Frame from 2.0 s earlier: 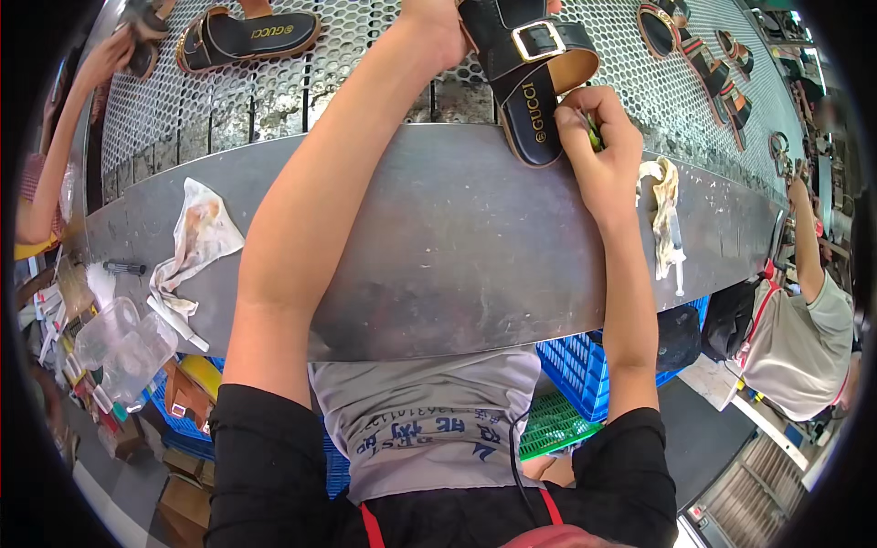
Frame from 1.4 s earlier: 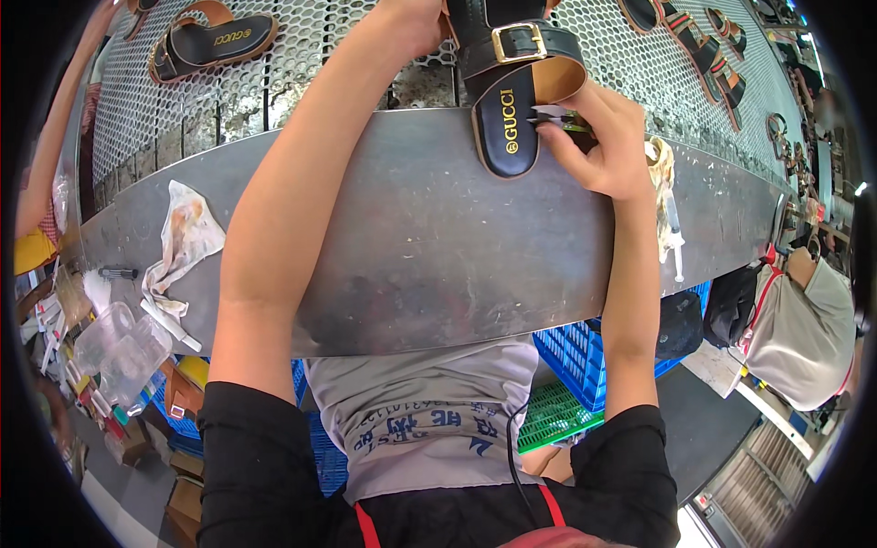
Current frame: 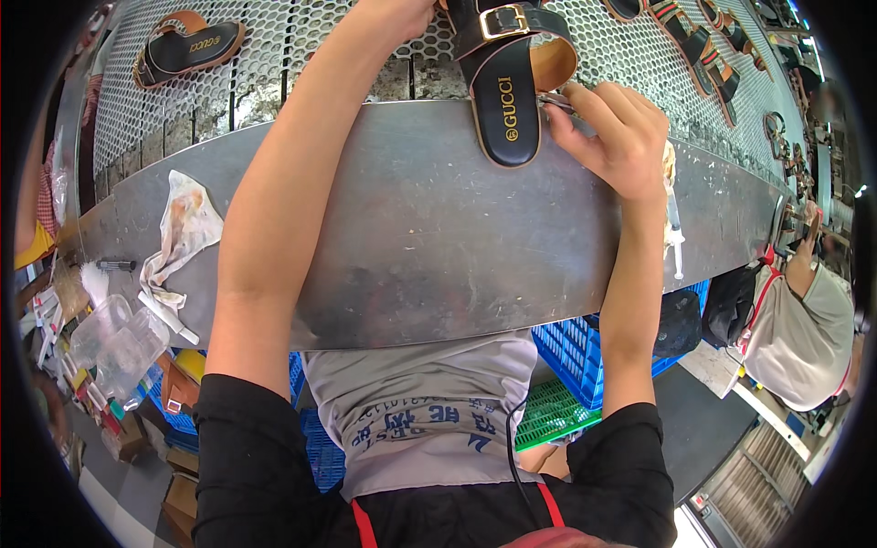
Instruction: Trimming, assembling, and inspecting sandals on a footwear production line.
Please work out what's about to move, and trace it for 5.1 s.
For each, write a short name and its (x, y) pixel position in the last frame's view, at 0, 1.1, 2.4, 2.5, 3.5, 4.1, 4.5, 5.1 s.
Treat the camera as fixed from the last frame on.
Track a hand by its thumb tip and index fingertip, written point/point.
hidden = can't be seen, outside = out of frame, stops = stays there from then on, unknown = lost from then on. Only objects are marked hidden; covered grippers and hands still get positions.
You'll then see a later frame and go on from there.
black buckled sandal with tan sole: (502, 62) (517, 51) (454, 467) (456, 469) (458, 476) (461, 481) (468, 480) (478, 477)
green-handled thread snips: (565, 104) (586, 112) (479, 451) (480, 449) (477, 463) (483, 472) (497, 476) (512, 476)
left hand: outside outside (453, 474)/(470, 416) (456, 474)/(470, 417) (453, 506)/(477, 422) (453, 500)/(479, 440) (474, 504)/(479, 439) (488, 505)/(487, 440)
right hand: (558, 109)/(577, 103) (579, 113)/(596, 108) (484, 456)/(475, 440) (484, 454)/(476, 438) (474, 460)/(472, 461) (475, 471)/(477, 468) (486, 476)/(490, 472) (495, 479)/(504, 470)

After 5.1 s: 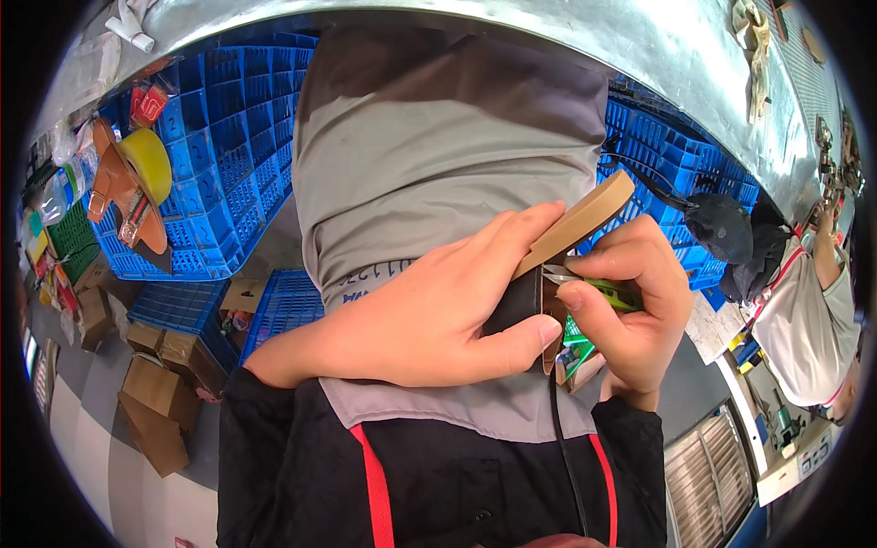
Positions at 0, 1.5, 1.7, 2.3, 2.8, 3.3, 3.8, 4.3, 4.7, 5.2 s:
black buckled sandal with tan sole: (534, 278) (541, 279) (542, 278) (540, 282) (542, 289) stops
left hand: (550, 335)/(556, 215) (562, 328)/(558, 216) (562, 327)/(555, 216) (559, 327)/(559, 219) (559, 338)/(568, 223) (559, 338)/(567, 228) (565, 334)/(562, 224) (566, 340)/(570, 231) (567, 335)/(571, 226) (566, 332)/(564, 227)
right hand: (558, 292)/(583, 268) (568, 288)/(587, 266) (569, 287)/(586, 265) (573, 287)/(583, 268) (568, 297)/(592, 277) (564, 300)/(591, 279) (571, 295)/(592, 276) (578, 295)/(596, 270) stops

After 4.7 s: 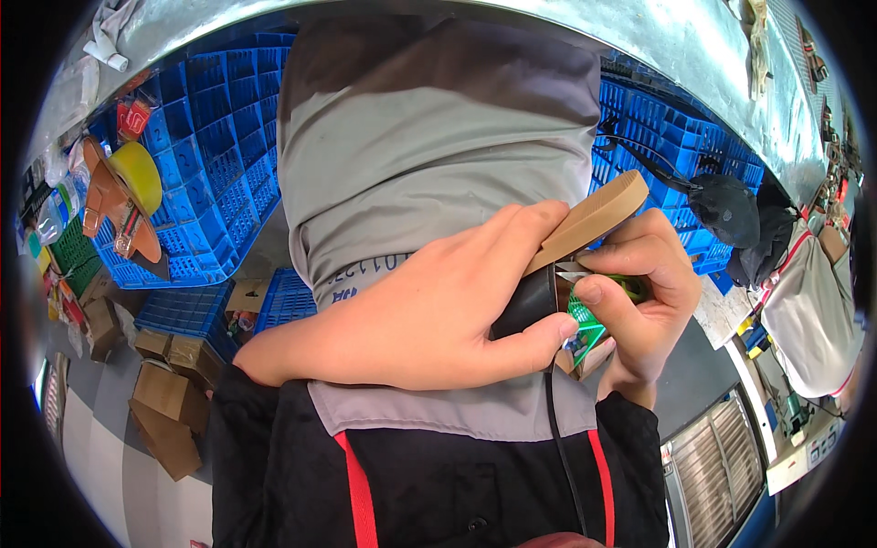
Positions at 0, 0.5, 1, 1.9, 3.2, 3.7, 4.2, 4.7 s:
black buckled sandal with tan sole: (537, 282) (537, 281) (536, 283) (489, 263) (496, 273) (500, 280) stops
green-handled thread snips: (598, 278) (593, 276) (601, 276) (558, 238) (559, 234) (566, 239) (570, 242) (563, 240)
left hand: (558, 333)/(561, 213) (557, 329)/(554, 215) (555, 327)/(552, 213) (481, 238)/(529, 193) (515, 245)/(535, 210) (506, 250)/(520, 241) (503, 249)/(532, 230) (506, 249)/(532, 229)
right hand: (569, 287)/(591, 262) (571, 284)/(590, 264) (569, 285)/(589, 255) (527, 246)/(560, 211) (548, 242)/(570, 220) (550, 245)/(567, 226) (550, 249)/(569, 224) (543, 251)/(566, 225)

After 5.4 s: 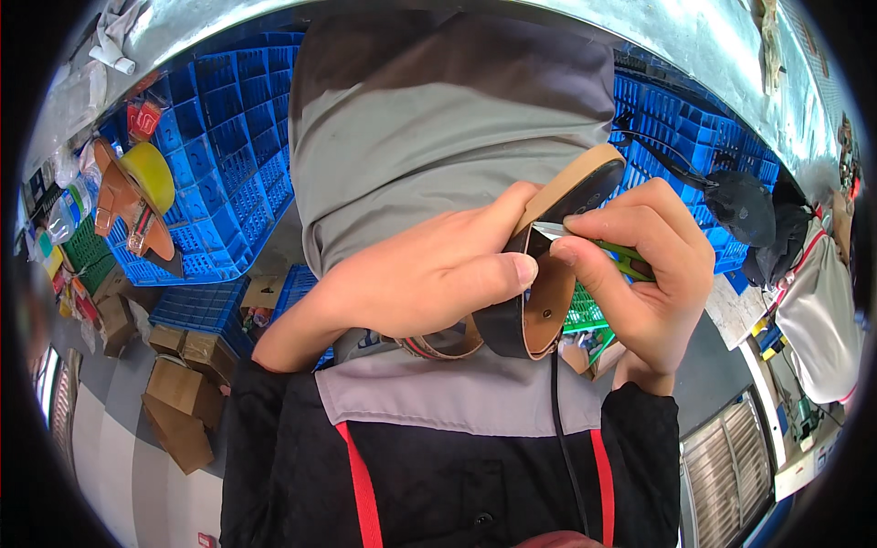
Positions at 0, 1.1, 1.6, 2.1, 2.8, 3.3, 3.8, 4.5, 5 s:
black buckled sandal with tan sole: (521, 281) (531, 263) (539, 273) (537, 267) (520, 245) (516, 248) (515, 274) (532, 340) (532, 350)
green-handled thread snips: (589, 242) (610, 288) (591, 302) (569, 319) (629, 224) (580, 231) (765, 235) (577, 193) (569, 198)
left hand: (530, 265)/(535, 231) (558, 265)/(550, 227) (549, 315)/(567, 236) (549, 304)/(563, 236) (543, 223)/(535, 202) (525, 185)/(494, 219) (469, 160)/(574, 236) (511, 170)/(592, 294) (510, 178)/(587, 313)
right hand: (569, 249)/(584, 224) (568, 240)/(589, 211) (585, 210)/(611, 174) (566, 206)/(596, 166) (568, 236)/(605, 195) (539, 226)/(584, 177) (701, 206)/(742, 155) (533, 232)/(541, 163) (527, 246)/(534, 172)

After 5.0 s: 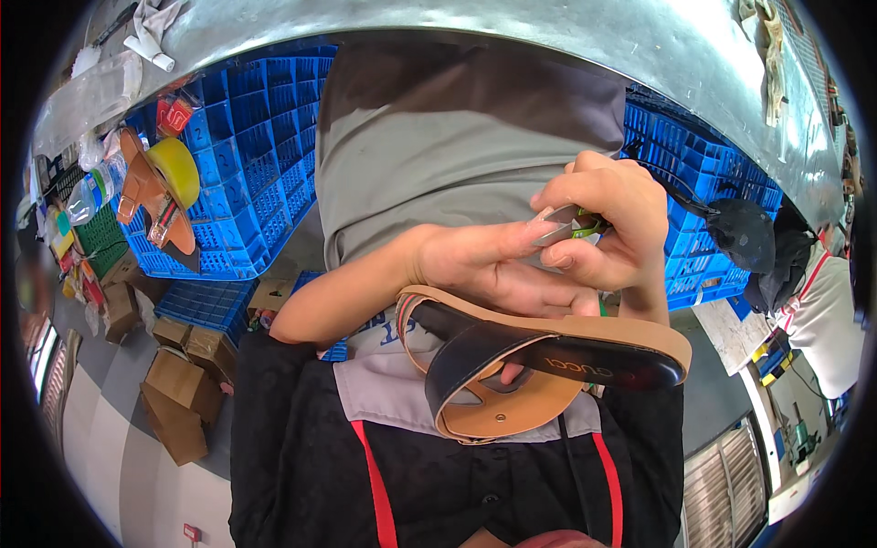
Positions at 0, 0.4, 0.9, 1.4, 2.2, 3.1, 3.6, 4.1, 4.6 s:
green-handled thread snips: (574, 225) (572, 226) (571, 224) (575, 224) (584, 232) (610, 249) stops
left hand: (524, 205)/(586, 329) (512, 200)/(589, 314) (520, 211)/(599, 300) (517, 210)/(600, 265) (541, 209)/(585, 331) (591, 230)/(579, 301) (591, 225)/(572, 294) (584, 236)/(578, 293) (594, 228)/(571, 303)
right hand: (535, 265)/(545, 200) (535, 267)/(547, 202) (538, 269)/(545, 205) (542, 264)/(547, 204) (548, 265)/(561, 202) (569, 280)/(603, 228) (566, 277)/(601, 225) (568, 272)/(602, 220) (561, 266)/(601, 220)

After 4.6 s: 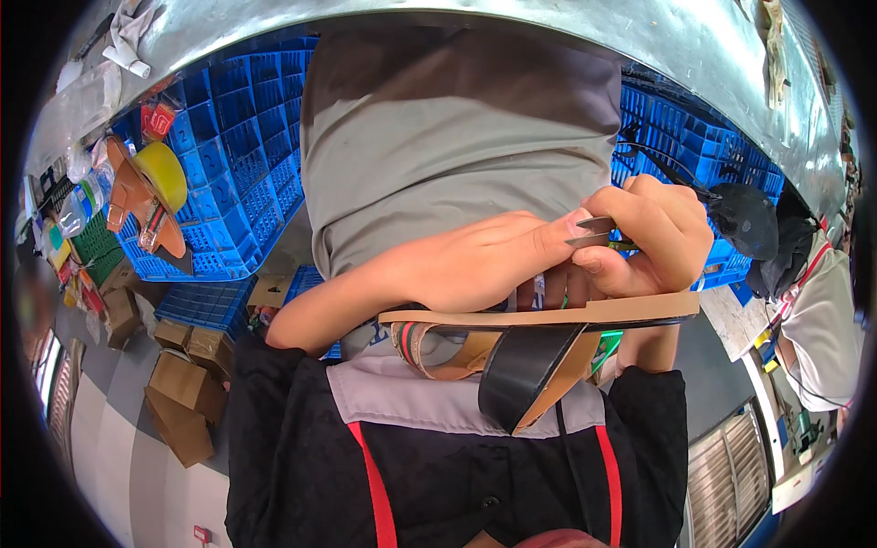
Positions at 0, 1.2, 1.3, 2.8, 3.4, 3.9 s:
left hand: (590, 217)/(567, 296) (565, 194)/(561, 288) (567, 193)/(560, 286) (567, 202)/(567, 273) (565, 195)/(557, 277) (562, 193)/(565, 290)

